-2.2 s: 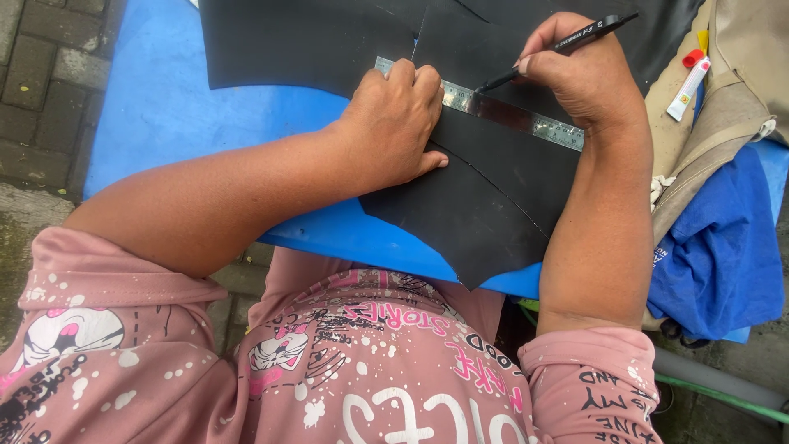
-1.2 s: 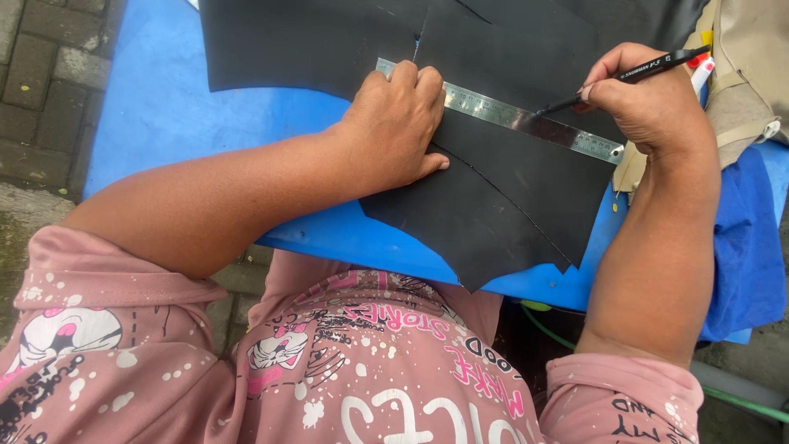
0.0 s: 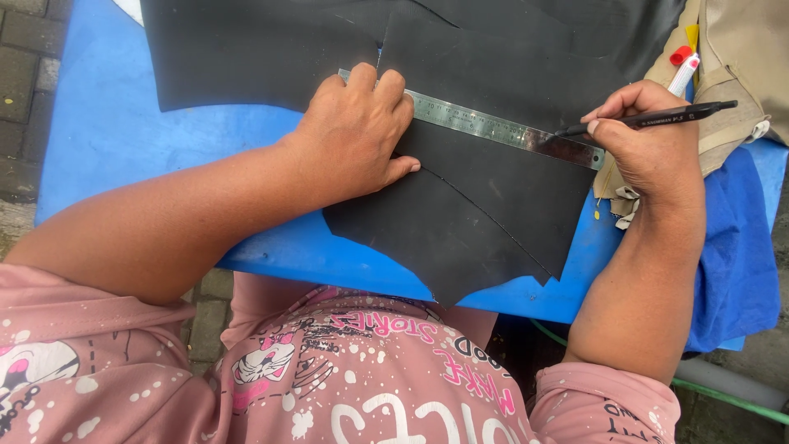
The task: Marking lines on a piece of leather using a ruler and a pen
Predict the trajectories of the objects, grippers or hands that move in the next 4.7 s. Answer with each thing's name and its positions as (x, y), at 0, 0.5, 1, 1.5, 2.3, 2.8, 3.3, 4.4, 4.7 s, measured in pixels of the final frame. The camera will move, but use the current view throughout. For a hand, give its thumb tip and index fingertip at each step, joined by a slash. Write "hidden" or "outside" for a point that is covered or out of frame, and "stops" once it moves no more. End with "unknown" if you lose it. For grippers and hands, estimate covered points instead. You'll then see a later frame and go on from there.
black pen: (645, 118) (674, 120) (680, 121) (675, 104) (612, 136) (530, 145) (495, 143) (514, 155) (535, 154)
metal ruler: (471, 122) (470, 121) (472, 125) (470, 113) stops
left hand: (421, 165)/(380, 118) (424, 158)/(382, 113) (378, 90)/(365, 111) (383, 78)/(396, 71) (375, 70)/(391, 65) (387, 75)/(401, 62) (375, 68)/(401, 70) (382, 68)/(398, 75) (405, 107)/(396, 74)
right hand: (596, 125)/(600, 115) (632, 133)/(631, 120) (639, 138)/(634, 123) (629, 112)/(631, 107) (596, 143)/(592, 141) (479, 144)/(489, 134) (472, 146)/(488, 138) (508, 157)/(494, 141) (515, 151)/(513, 146)

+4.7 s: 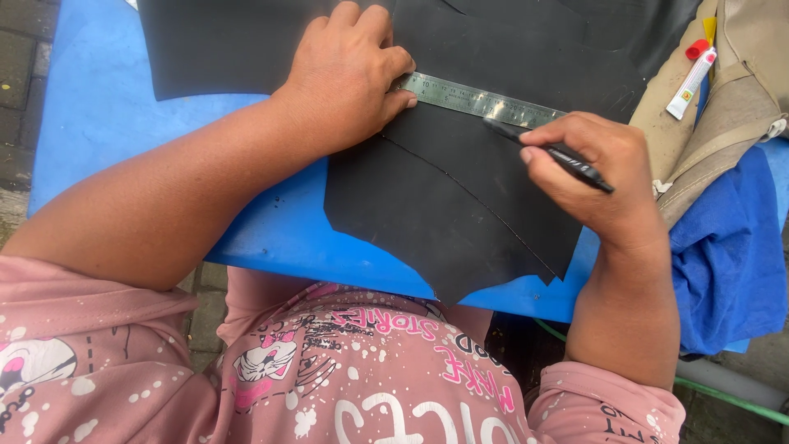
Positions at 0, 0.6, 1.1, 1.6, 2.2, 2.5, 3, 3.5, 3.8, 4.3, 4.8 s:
black pen: (549, 153) (641, 148) (682, 143) (695, 130) (686, 126) (689, 133) (664, 119) (565, 137) (523, 147) (470, 138) (475, 129)
left hand: (414, 101)/(405, 66) (412, 97)/(403, 70) (412, 96)/(404, 66) (414, 95)/(405, 66) (415, 97)/(407, 67) (416, 96)/(407, 68) (415, 96)/(404, 69) (416, 97)/(405, 70) (414, 99)/(403, 70) (416, 99)/(400, 70) (357, 76)/(352, 47)
right hand: (528, 149)/(525, 143) (613, 143)/(611, 144) (651, 135)/(652, 137) (673, 119)/(668, 124) (668, 118)/(668, 120) (665, 128)/(665, 130) (647, 115)/(649, 113) (557, 122)/(564, 129) (516, 125)/(520, 132) (453, 128)/(460, 129) (451, 130)/(460, 119)

